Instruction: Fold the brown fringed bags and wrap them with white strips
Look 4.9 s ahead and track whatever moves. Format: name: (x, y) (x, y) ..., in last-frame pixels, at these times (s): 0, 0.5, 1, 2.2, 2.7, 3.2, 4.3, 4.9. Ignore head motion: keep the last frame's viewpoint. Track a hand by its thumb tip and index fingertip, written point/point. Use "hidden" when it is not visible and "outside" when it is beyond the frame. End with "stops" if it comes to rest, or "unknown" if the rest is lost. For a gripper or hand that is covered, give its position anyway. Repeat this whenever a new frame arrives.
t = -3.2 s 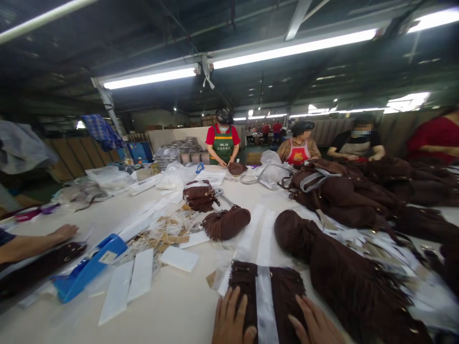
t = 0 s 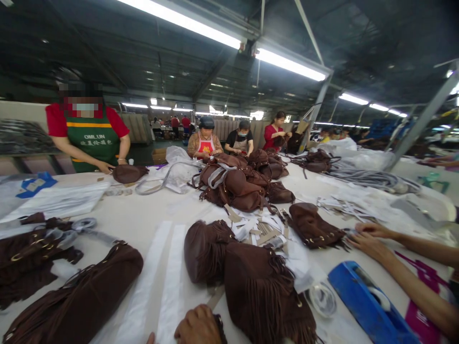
brown fringed bag with white strip: (215, 330) (214, 339) outside outside outside outside outside outside
right hand: (174, 340)/(179, 335) outside/(178, 329) outside outside outside outside outside outside

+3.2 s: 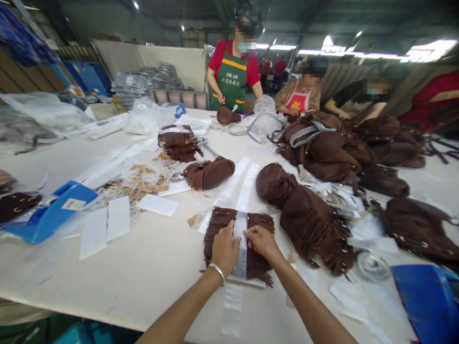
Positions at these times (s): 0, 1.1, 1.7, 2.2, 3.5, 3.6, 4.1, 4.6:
brown fringed bag with white strip: (240, 245) (238, 254) (238, 249) (237, 255) (237, 261) (237, 262) (241, 249) (243, 239)
left hand: (237, 237)/(233, 221) (234, 218)/(234, 218) (233, 237)/(228, 240) (232, 239)/(233, 244) (231, 239)/(238, 236) (230, 239)/(235, 238) (234, 238)/(236, 234) (232, 229)/(237, 226)
right hand: (245, 231)/(246, 237) (251, 223)/(250, 221) (251, 236)/(243, 229) (248, 240)/(244, 245) (243, 242)/(245, 245) (243, 241)/(245, 244) (245, 239)/(245, 240) (249, 235)/(248, 228)

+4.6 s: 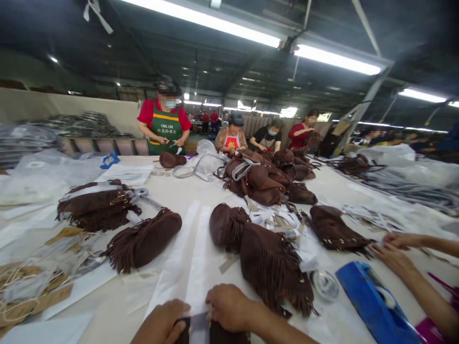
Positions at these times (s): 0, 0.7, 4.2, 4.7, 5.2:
brown fringed bag with white strip: (201, 332) outside outside outside outside
brown fringed bag: (146, 239) (146, 239) (146, 239) (146, 239) (153, 230)
left hand: (183, 323)/(190, 312) outside unknown
right hand: (207, 320)/(206, 306) outside/(196, 326) (101, 264)/(110, 280) (87, 310)/(91, 321) (150, 234)/(144, 233)

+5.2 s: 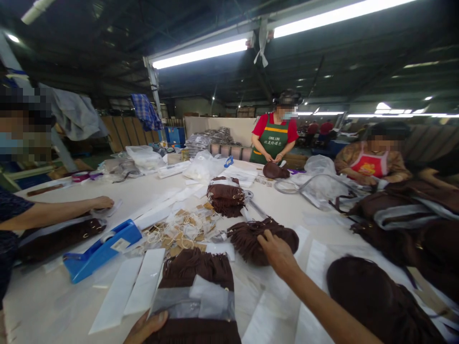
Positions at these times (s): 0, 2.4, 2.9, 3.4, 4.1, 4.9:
brown fringed bag with white strip: (195, 301) (230, 228) (225, 235) stops
brown fringed bag: (263, 241) (294, 228) stops
right hand: (266, 245)/(260, 241) (236, 237)/(246, 235) unknown

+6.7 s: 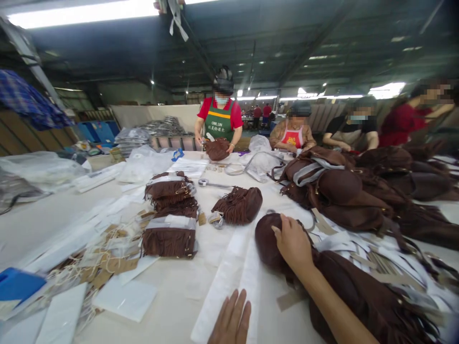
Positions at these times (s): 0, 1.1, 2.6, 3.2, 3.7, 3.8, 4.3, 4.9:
brown fringed bag: (239, 205) (240, 182) hidden outside outside outside outside outside
left hand: (250, 336)/(251, 304) outside outside outside outside outside outside outside
right hand: (274, 227)/(277, 216) (243, 167)/(243, 161) unknown

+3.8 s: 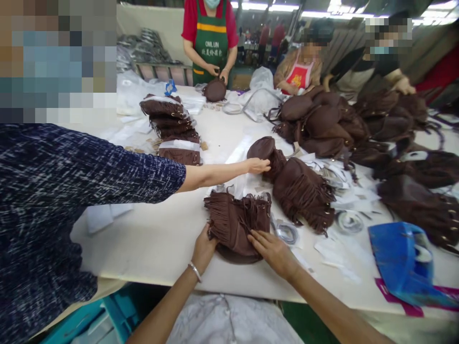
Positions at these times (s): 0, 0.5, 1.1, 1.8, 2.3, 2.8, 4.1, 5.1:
brown fringed bag: (239, 226) (238, 230) (236, 235) (238, 234) (233, 234) (235, 234) (239, 235) (239, 230)
left hand: (222, 232)/(218, 218) (224, 251)/(223, 228) (214, 245)/(215, 228) (220, 244)/(227, 230) (217, 248)/(228, 242) (212, 253)/(202, 229) (212, 243)/(214, 233) (218, 246)/(218, 245)
right hand: (261, 247)/(248, 239) (256, 251)/(253, 241) (287, 229)/(288, 232) (286, 226)/(287, 225) (263, 252)/(263, 248) (260, 252)/(261, 238) (269, 246)/(268, 232) (273, 245)/(265, 236)

